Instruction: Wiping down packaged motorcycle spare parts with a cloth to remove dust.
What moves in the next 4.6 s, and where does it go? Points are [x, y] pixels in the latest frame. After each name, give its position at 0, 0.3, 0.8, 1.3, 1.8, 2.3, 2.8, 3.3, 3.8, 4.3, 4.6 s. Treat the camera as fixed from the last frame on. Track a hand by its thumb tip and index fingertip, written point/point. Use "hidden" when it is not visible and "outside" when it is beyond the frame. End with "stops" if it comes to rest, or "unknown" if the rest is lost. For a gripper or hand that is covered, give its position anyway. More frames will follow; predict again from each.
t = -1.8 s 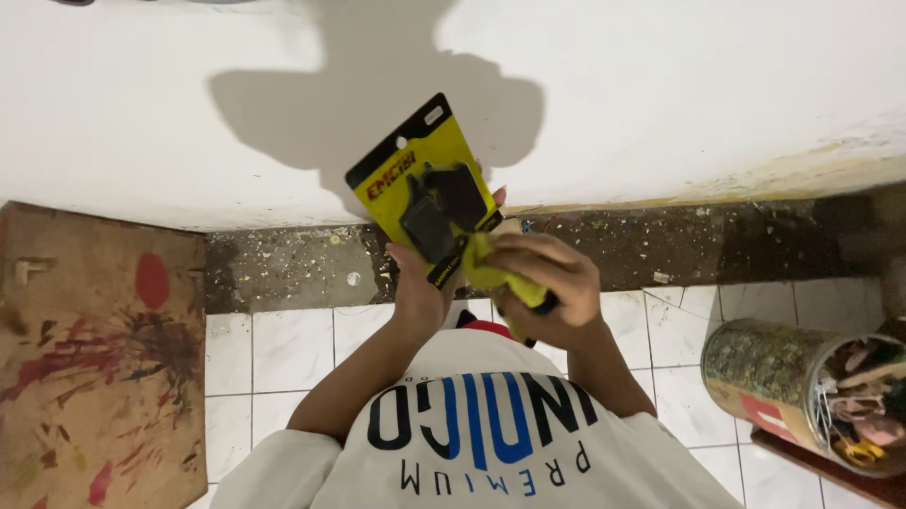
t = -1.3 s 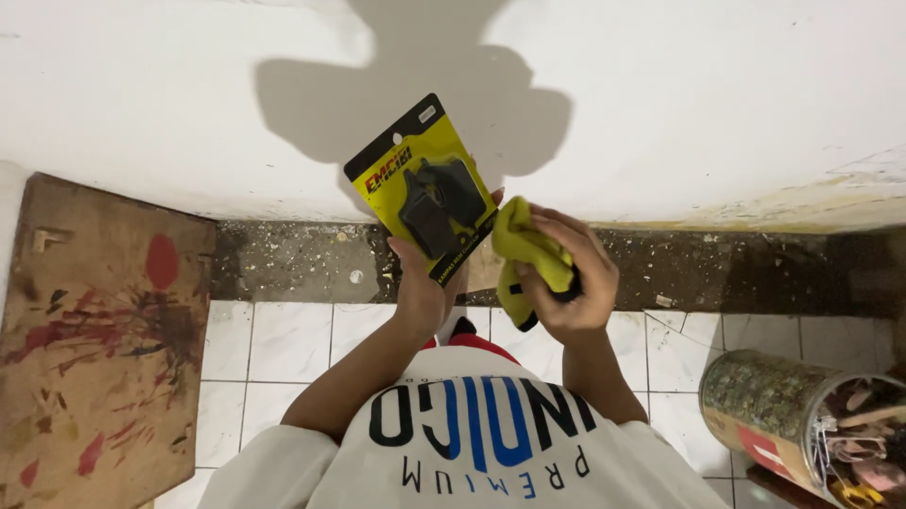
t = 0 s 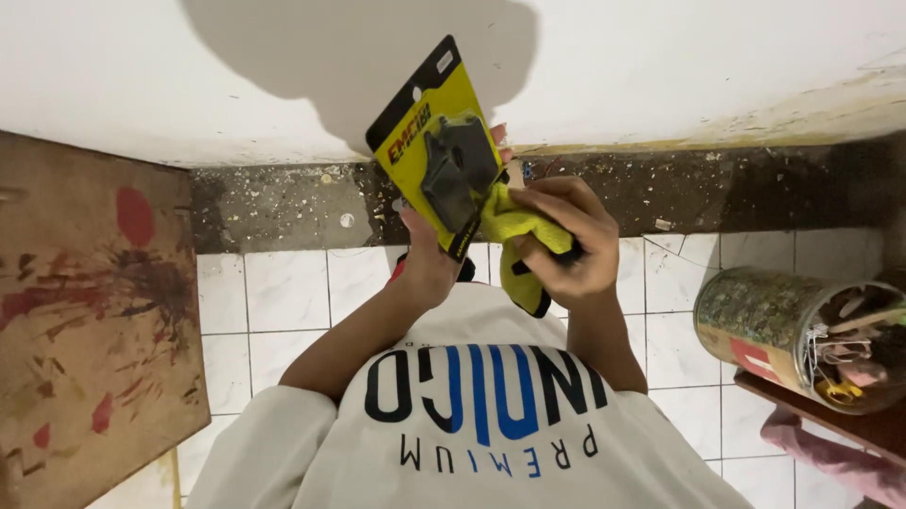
EMCIBI brake pad package: [439, 148] [448, 156] [434, 149] [463, 153] [477, 171] [467, 167] [467, 167] [475, 160] [456, 175] [442, 163] [457, 175]
yellow microfiber cloth: [521, 240] [510, 256] [508, 242] [495, 251] [515, 214] [514, 210] [477, 249] [504, 218] [522, 204] [513, 222] [524, 198]
left hand: [371, 211]/[465, 131] [382, 210]/[472, 142] [375, 214]/[453, 132] [428, 196]/[486, 235] [442, 197]/[468, 212] [419, 208]/[468, 182] [404, 188]/[477, 176] [454, 239]/[436, 192] [392, 183]/[466, 152] [375, 181]/[453, 143] [394, 179]/[467, 154]
right hand: [515, 232]/[513, 200] [501, 259]/[504, 217] [497, 243]/[494, 203] [485, 260]/[488, 225] [516, 212]/[517, 173] [512, 215]/[510, 182] [474, 263]/[465, 225] [501, 222]/[503, 180] [517, 196]/[516, 157] [505, 220]/[501, 178] [521, 188]/[523, 149]

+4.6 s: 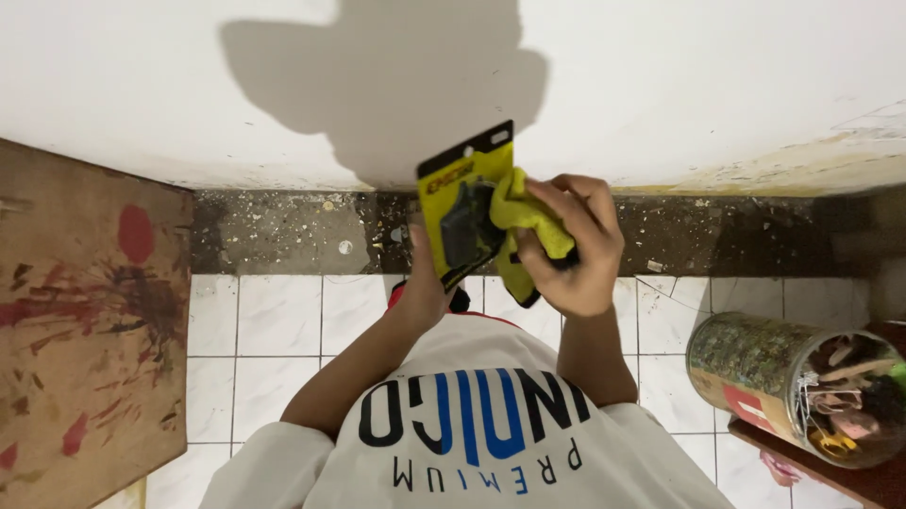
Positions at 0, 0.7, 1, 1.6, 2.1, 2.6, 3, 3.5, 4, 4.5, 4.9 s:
EMCIBI brake pad package: [463, 205] [455, 232] [454, 259] [465, 264] [478, 110] [488, 114] [483, 128] [483, 119] [500, 129] stops
yellow microfiber cloth: [525, 229] [498, 291] [491, 306] [516, 260] [513, 192] [548, 142] [555, 148] [517, 190] [545, 163] [564, 142] [564, 130]
left hand: [404, 205]/[473, 186] [403, 249]/[456, 234] [411, 273]/[460, 258] [424, 271]/[461, 261] [423, 136]/[492, 96] [487, 163]/[477, 144] [416, 137]/[476, 132] [426, 133]/[489, 132] [457, 164]/[493, 169] [461, 135]/[474, 152] [466, 143]/[481, 155]
right hand: [523, 220]/[526, 184] [492, 295]/[487, 255] [485, 313]/[470, 273] [513, 278]/[513, 235] [504, 205]/[511, 151] [549, 135]/[558, 90] [559, 143]/[562, 95] [508, 204]/[512, 161] [541, 171]/[554, 122] [570, 131]/[579, 82] [573, 117]/[583, 66]

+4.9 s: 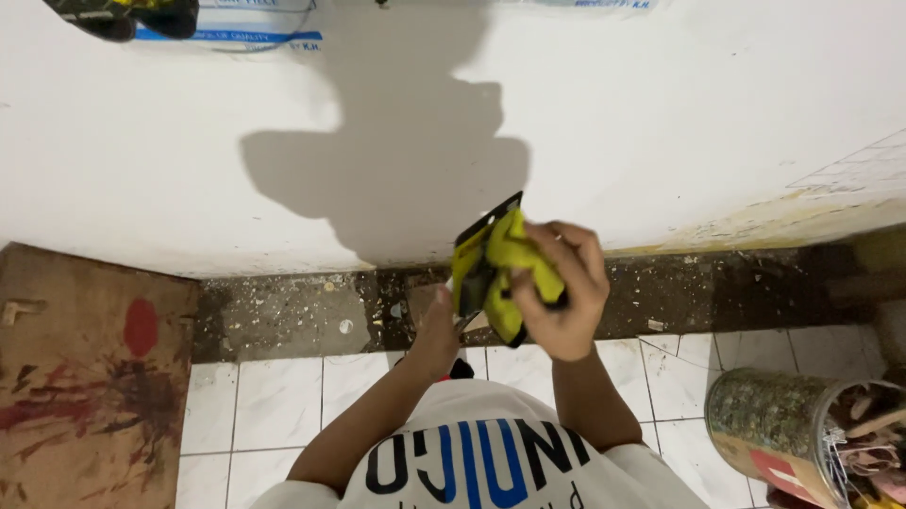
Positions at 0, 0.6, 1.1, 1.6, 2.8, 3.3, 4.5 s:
EMCIBI brake pad package: [477, 259] [475, 268] [481, 267] [482, 270] [426, 238] [479, 261] [489, 255]
yellow microfiber cloth: [517, 270] [532, 265] [528, 267] [520, 280] [477, 352] [549, 321] [488, 306]
left hand: [442, 276]/[459, 275] [433, 275]/[438, 285] [441, 297]/[469, 287] [448, 294]/[493, 266] [364, 255]/[453, 216] [445, 260]/[435, 222] [475, 312]/[480, 323]
right hand: [524, 258]/[524, 226] [530, 252]/[535, 221] [525, 256]/[536, 226] [519, 273]/[526, 242] [472, 353]/[464, 325] [549, 297]/[551, 275] [485, 310]/[493, 274]

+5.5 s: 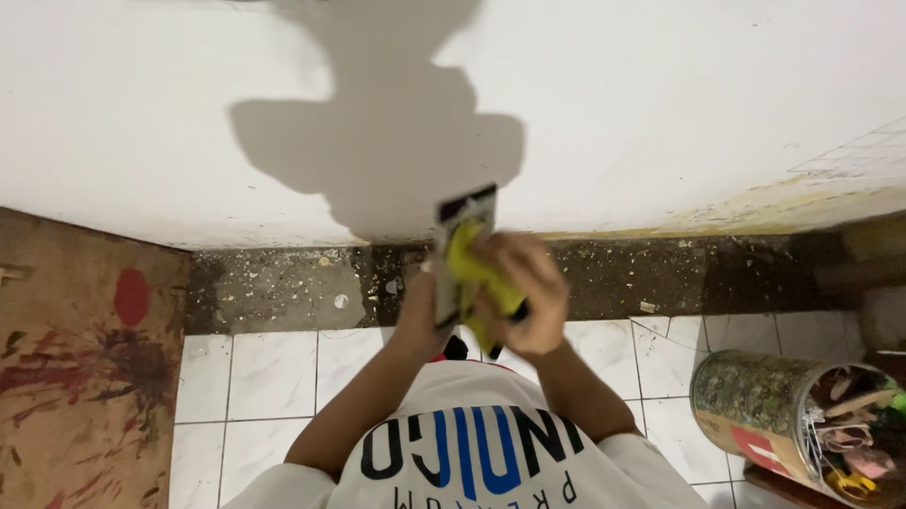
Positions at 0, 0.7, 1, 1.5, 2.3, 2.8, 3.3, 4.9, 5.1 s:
EMCIBI brake pad package: [457, 252] [418, 232] [459, 268] [458, 259] [414, 224] [420, 211] [423, 214] [456, 236] [461, 249]
yellow microfiber cloth: [480, 279] [452, 308] [506, 251] [514, 237] [481, 296] [450, 313] [460, 308] [437, 329] [513, 252]
left hand: [475, 281]/[472, 293] [384, 223]/[424, 202] [444, 285]/[475, 274] [431, 267]/[464, 251] [381, 227]/[417, 209] [377, 230]/[417, 210] [375, 241]/[409, 217] [418, 262]/[438, 246] [473, 294]/[440, 250]
right hand: [474, 281]/[483, 253] [448, 313]/[441, 282] [509, 235]/[515, 196] [514, 219]/[520, 185] [474, 297]/[471, 261] [447, 325]/[438, 288] [452, 314]/[457, 281] [436, 334]/[434, 309] [505, 254]/[513, 216]

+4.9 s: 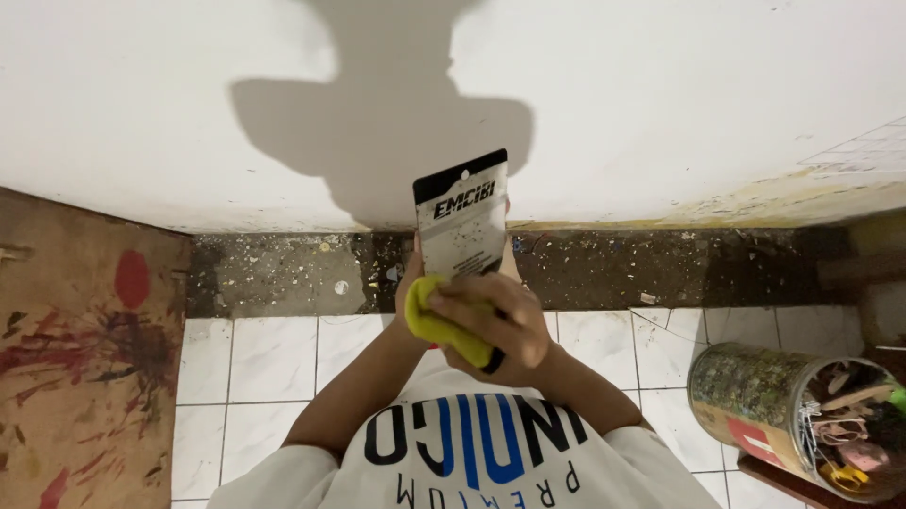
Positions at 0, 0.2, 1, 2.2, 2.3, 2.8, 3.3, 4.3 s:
EMCIBI brake pad package: [462, 226] [468, 240] [472, 231] [457, 251] [470, 217] [484, 215] [468, 267] [462, 272]
yellow microfiber cloth: [443, 321] [522, 244] [448, 300] [503, 240] [466, 278] [469, 276] [511, 241] [503, 243]
left hand: [422, 252]/[443, 236] [479, 286]/[448, 241] [472, 287]/[456, 244] [445, 229]/[445, 221] [435, 232]/[464, 220] [440, 252]/[471, 246] [446, 264]/[472, 250] [456, 258]/[477, 234]
right hand: [442, 326]/[441, 300] [513, 246]/[523, 207] [454, 311]/[449, 278] [499, 232]/[504, 195] [467, 273]/[470, 237] [471, 277]/[469, 240] [505, 244]/[509, 206] [506, 235]/[510, 199]

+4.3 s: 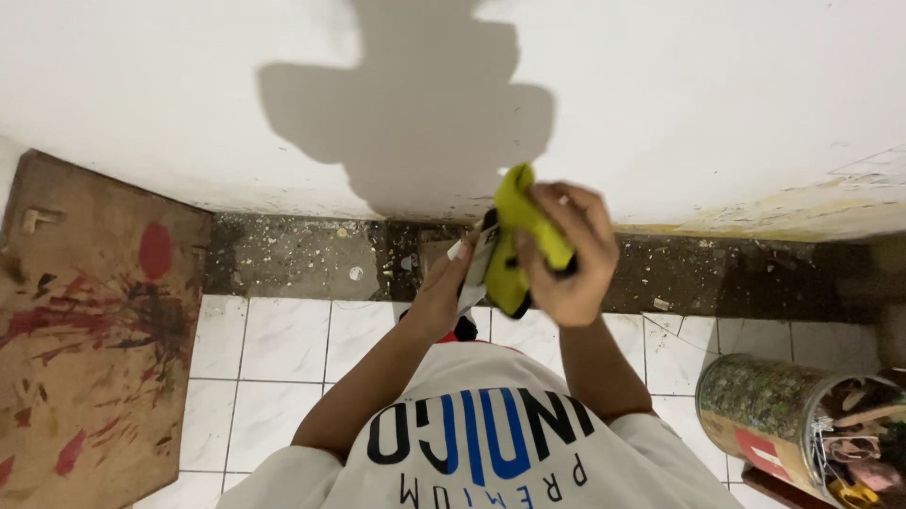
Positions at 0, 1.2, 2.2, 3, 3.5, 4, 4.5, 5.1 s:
EMCIBI brake pad package: [478, 260] [503, 213] [487, 235] [476, 217] [474, 210] [460, 191] [457, 185] [443, 182]
yellow microfiber cloth: [522, 232] [506, 258] [550, 224] [535, 233] [518, 249] [465, 300] [460, 302] [517, 253]
left hand: [473, 246]/[496, 224] [480, 270]/[474, 229] [444, 224]/[491, 219] [439, 210]/[478, 208] [445, 212]/[471, 191] [406, 213]/[446, 195] [427, 203]/[449, 177] [396, 186]/[456, 152]
right hand: [526, 225]/[533, 187] [506, 253]/[521, 222] [545, 219]/[556, 184] [522, 232]/[534, 203] [513, 250]/[519, 214] [467, 298]/[469, 264] [459, 308]/[460, 274] [506, 256]/[514, 222]

